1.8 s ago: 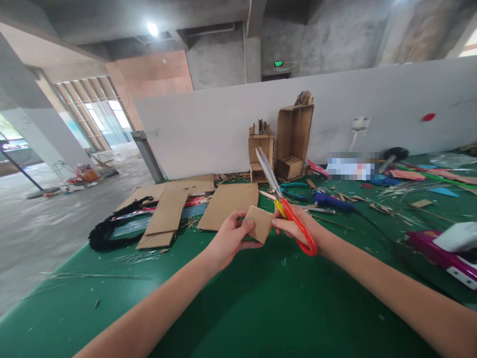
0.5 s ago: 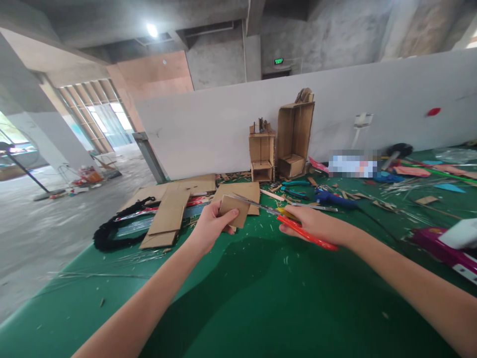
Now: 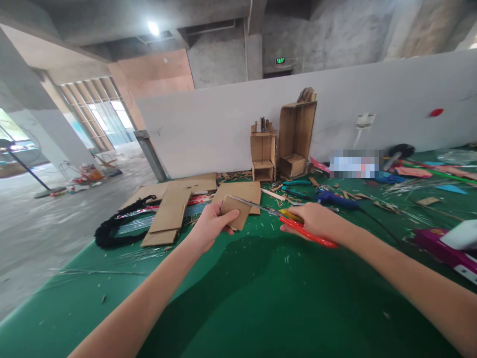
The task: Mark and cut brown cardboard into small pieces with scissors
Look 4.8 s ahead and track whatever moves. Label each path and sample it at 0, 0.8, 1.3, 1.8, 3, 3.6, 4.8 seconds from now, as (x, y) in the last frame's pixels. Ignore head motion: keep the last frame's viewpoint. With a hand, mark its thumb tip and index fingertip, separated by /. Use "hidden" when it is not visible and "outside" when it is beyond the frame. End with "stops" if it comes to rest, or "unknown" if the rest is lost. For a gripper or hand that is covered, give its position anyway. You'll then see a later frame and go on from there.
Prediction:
red and yellow handled scissors: (282, 216) (284, 206) (282, 216) (281, 216) (285, 215) (285, 216) (281, 219)
small square cardboard piece: (236, 212) (235, 212) (227, 201) (230, 202) (234, 202) (233, 202) (240, 207)
left hand: (243, 212)/(242, 208) (242, 211)/(236, 200) (229, 198)/(222, 196) (234, 201)/(229, 193) (236, 203)/(232, 196) (235, 203)/(232, 195) (243, 209)/(242, 201)
right hand: (281, 228)/(292, 225) (280, 219)/(292, 220) (278, 230)/(288, 231) (278, 232)/(288, 232) (287, 228)/(285, 234) (280, 229)/(298, 233) (273, 231)/(294, 236)

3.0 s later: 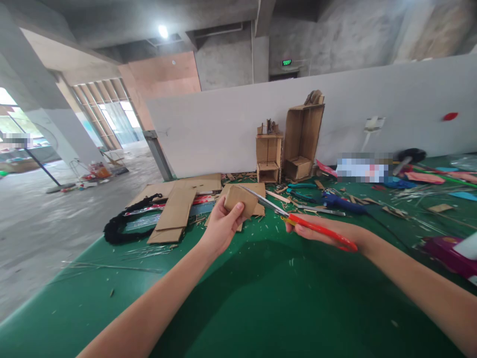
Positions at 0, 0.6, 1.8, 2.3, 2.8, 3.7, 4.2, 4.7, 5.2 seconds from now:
red and yellow handled scissors: (291, 217) (290, 218) (287, 221) (286, 207) (286, 209) (302, 212) (316, 230) stops
small square cardboard piece: (241, 203) (240, 203) (247, 208) (246, 211) (229, 207) (234, 223) (235, 220) (235, 215) (235, 211)
cream marker pen: (278, 197) (278, 197) (278, 197) (278, 197) (278, 197) (278, 197) (278, 197) (271, 188) (269, 178)
left hand: (243, 204)/(239, 197) (242, 204)/(238, 196) (250, 210)/(249, 201) (250, 212)/(245, 206) (234, 206)/(224, 193) (239, 232)/(240, 215) (235, 229)/(240, 212) (231, 224)/(240, 212) (232, 219)/(237, 206)
right hand: (294, 230)/(291, 236) (287, 231)/(304, 235) (280, 232)/(300, 238) (281, 220)/(300, 226) (281, 221)/(288, 219) (306, 224)/(315, 224) (311, 214)/(325, 220) (275, 190)/(279, 192) (273, 179)/(271, 181)

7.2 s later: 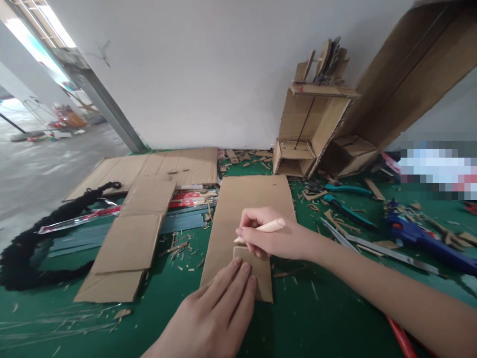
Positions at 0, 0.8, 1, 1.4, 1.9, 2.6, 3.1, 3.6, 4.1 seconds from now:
small square cardboard piece: (253, 272) (254, 273) (253, 273) (253, 272) (251, 275) (251, 311) (251, 298) (251, 286) (251, 275)
cream marker pen: (265, 229) (272, 229) (288, 230) (302, 237) (255, 232) (221, 274) (213, 302) (219, 296) (268, 225)
left hand: (239, 307)/(260, 282) (245, 305)/(258, 280) (241, 303)/(255, 280) (248, 309)/(253, 279) (252, 329)/(258, 280) (264, 344)/(252, 301) (255, 325)/(252, 313) (257, 330)/(253, 313) (254, 329)/(257, 282)
right hand: (238, 230)/(246, 239) (252, 238)/(260, 242) (267, 239)/(274, 245) (279, 234)/(290, 244) (232, 232)/(243, 242) (210, 265)/(228, 271) (192, 303)/(214, 297) (206, 303)/(219, 308) (237, 234)/(236, 228)

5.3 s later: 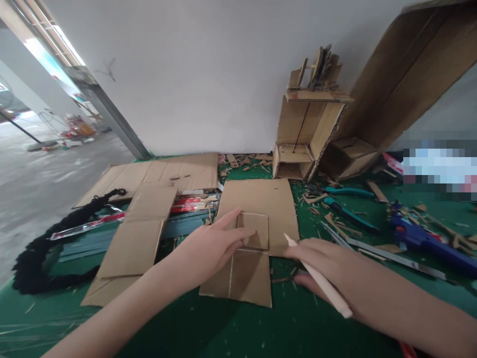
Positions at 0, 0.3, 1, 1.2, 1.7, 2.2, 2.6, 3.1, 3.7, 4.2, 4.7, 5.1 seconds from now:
small square cardboard piece: (253, 231) (252, 232) (251, 234) (251, 234) (251, 235) (251, 235) (251, 234) (251, 234) (251, 236) (250, 245) stops
cream marker pen: (317, 275) (284, 238) (275, 235) (275, 235) (291, 221) (293, 228) (291, 230) (297, 252) (297, 211) (225, 219) (226, 224) (225, 219)
left hand: (235, 240)/(253, 232) (229, 241)/(251, 234) (235, 243)/(254, 238) (226, 243)/(254, 236) (235, 243)/(250, 240) (222, 243)/(256, 229) (222, 244)/(255, 229) (219, 249)/(256, 230) (235, 255)/(257, 232) (299, 293)/(259, 230) (291, 285)/(259, 234) (289, 283)/(260, 235)
right hand: (299, 275)/(286, 263) (273, 246)/(259, 222) (271, 238)/(254, 228) (273, 240)/(255, 230) (275, 215)/(266, 210) (278, 223)/(273, 229) (277, 226)/(271, 230) (284, 250)/(282, 261) (273, 206)/(271, 217) (210, 237)/(228, 239) (221, 243)/(235, 240) (226, 234)/(235, 231)

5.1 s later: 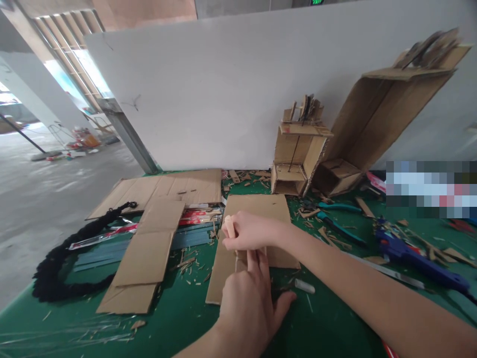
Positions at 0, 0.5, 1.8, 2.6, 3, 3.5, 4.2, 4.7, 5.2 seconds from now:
small square cardboard piece: (252, 257) (253, 247) (252, 243) (253, 244) (262, 249) (281, 246) (286, 248) stops
cream marker pen: (231, 231) (240, 212) (258, 213) (279, 216) (319, 193) (308, 206) (297, 214) stops
left hand: (287, 290)/(261, 246) (288, 288)/(261, 241) (285, 286)/(261, 243) (287, 288)/(260, 245) (290, 292)/(272, 248) (280, 257)/(289, 241) (271, 251)/(287, 251) stops
right hand: (232, 244)/(239, 241) (235, 220)/(245, 225) (248, 213)/(259, 222) (266, 213)/(277, 223) (293, 185)/(299, 204) (283, 205)/(290, 216) (278, 215)/(283, 223) (278, 217)/(283, 224) (278, 219)/(281, 225)

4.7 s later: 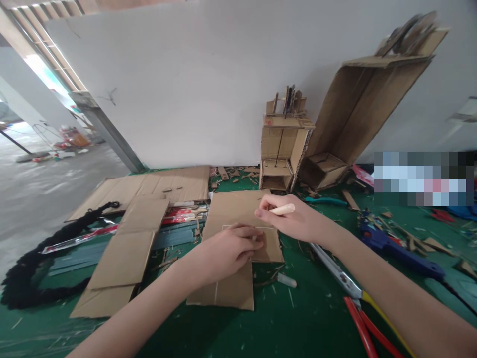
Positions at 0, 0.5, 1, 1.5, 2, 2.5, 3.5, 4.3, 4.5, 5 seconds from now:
cream marker pen: (277, 211) (277, 212) (281, 208) (278, 215) (269, 216) (267, 219) (278, 219) (289, 219) (293, 218) (283, 223)
left hand: (251, 249)/(267, 247) (251, 249)/(267, 248) (259, 259)/(265, 251) (260, 259)/(263, 248) (250, 261)/(263, 243) (252, 262)/(263, 245) (257, 268)/(264, 243) (267, 265)/(266, 244) (268, 265)/(265, 244) (270, 272)/(269, 248)
right hand: (258, 213)/(264, 220) (259, 215)/(262, 221) (260, 206)/(264, 215) (258, 211)/(261, 219) (251, 217)/(256, 226) (249, 219)/(254, 228) (262, 218)/(272, 227) (271, 217)/(281, 228) (273, 210)/(280, 222) (265, 218)/(260, 217)

